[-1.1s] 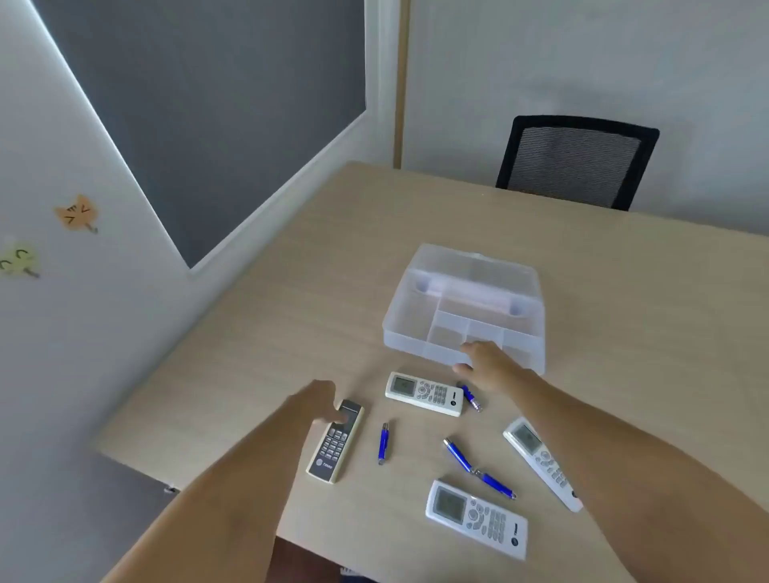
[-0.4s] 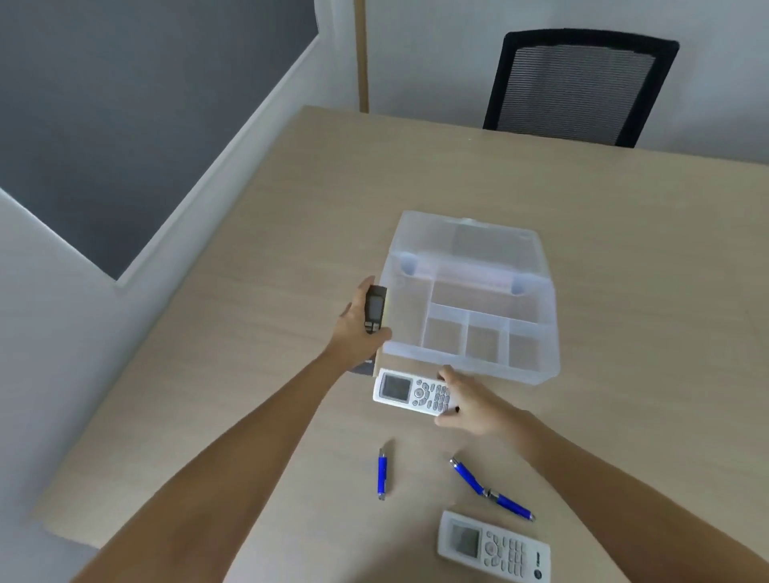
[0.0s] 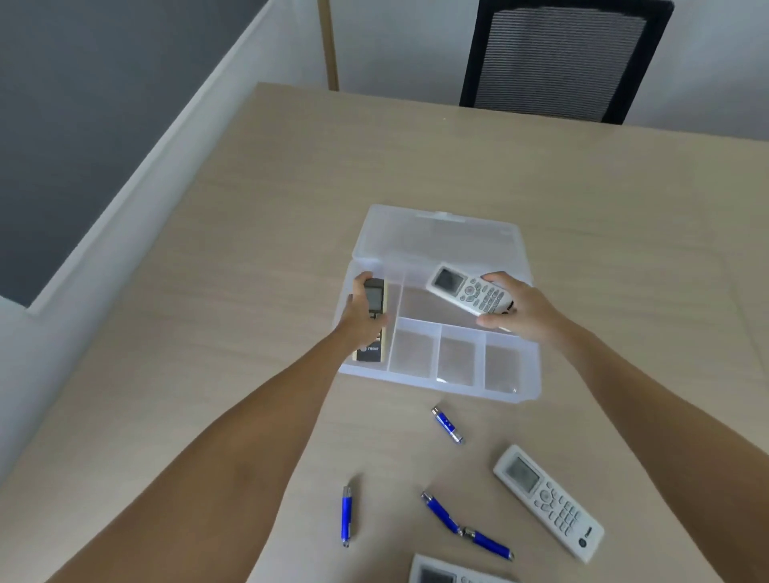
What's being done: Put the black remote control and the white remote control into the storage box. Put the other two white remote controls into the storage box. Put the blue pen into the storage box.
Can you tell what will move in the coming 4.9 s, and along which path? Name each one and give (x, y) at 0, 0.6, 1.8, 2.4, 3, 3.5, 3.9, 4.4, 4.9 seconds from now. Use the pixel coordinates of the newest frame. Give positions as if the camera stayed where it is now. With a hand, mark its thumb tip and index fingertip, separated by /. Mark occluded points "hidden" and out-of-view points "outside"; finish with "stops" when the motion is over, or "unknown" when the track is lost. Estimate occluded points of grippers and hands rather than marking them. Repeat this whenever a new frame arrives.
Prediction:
black remote control: (373, 320) (380, 338) (391, 337) stops
white remote control: (470, 291) (439, 315) (457, 338) hidden hidden hidden hidden hidden hidden
wide white remote control: (457, 575) (457, 575) (453, 389) (445, 317) hidden hidden hidden hidden hidden
white remote control: (549, 502) (549, 502) (627, 454) (572, 294) (455, 306) (483, 308) stops
blue pen: (346, 516) (346, 516) (346, 516) (346, 516) (346, 516) (346, 516) (366, 508) (433, 441) (414, 319)
blue pen: (447, 424) (447, 424) (447, 424) (447, 424) (447, 424) (447, 424) (465, 440) (489, 462) (493, 384)
blue pen: (488, 545) (488, 545) (488, 545) (488, 545) (488, 545) (488, 545) (488, 545) (480, 473) (489, 386)
left hand: (384, 319)/(373, 275) (403, 314)/(380, 299) (446, 431)/(441, 369) (429, 302)/(442, 303) (336, 324)/(333, 287) (350, 405)/(328, 385) (369, 508)/(355, 500) (425, 459)/(422, 439) (419, 326)/(412, 287)
right hand: (481, 322)/(482, 282) (456, 315)/(445, 321) (625, 472)/(614, 449) (559, 325)/(556, 294) (442, 317)/(445, 295) (454, 408)/(450, 407) (477, 449)/(459, 425) (502, 486)/(513, 484) (499, 390)/(505, 399)

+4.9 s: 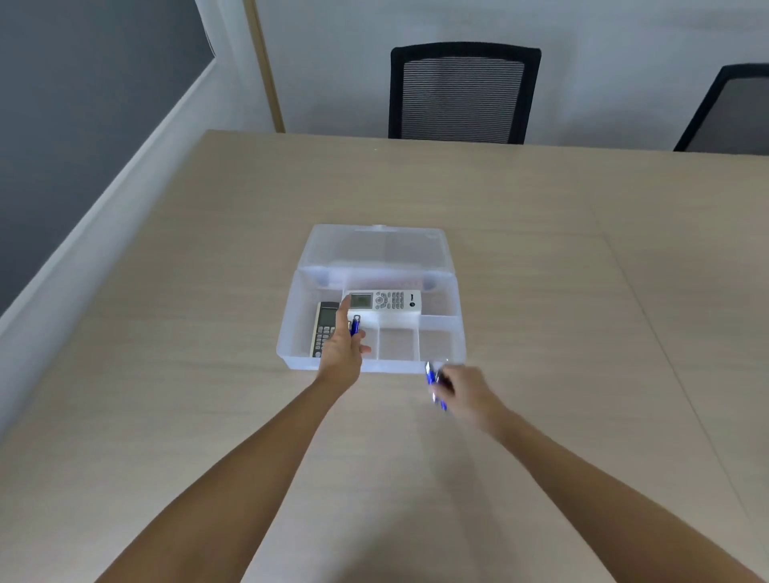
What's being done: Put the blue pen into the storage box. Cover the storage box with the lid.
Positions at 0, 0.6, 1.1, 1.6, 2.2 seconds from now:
blue pen: (354, 328) (360, 344) (411, 363) (458, 380) (458, 380)
translucent storage box lid: (376, 248) (376, 248) (376, 248) (376, 248) (380, 223)
left hand: (358, 334)/(348, 298) (364, 344)/(368, 321) (447, 375)/(462, 359) (349, 379)/(297, 330) (335, 397)/(263, 347)
right hand: (439, 387)/(445, 394) (443, 359)/(446, 352) (461, 317)/(470, 322) (448, 273)/(465, 276) (473, 221)/(464, 242)

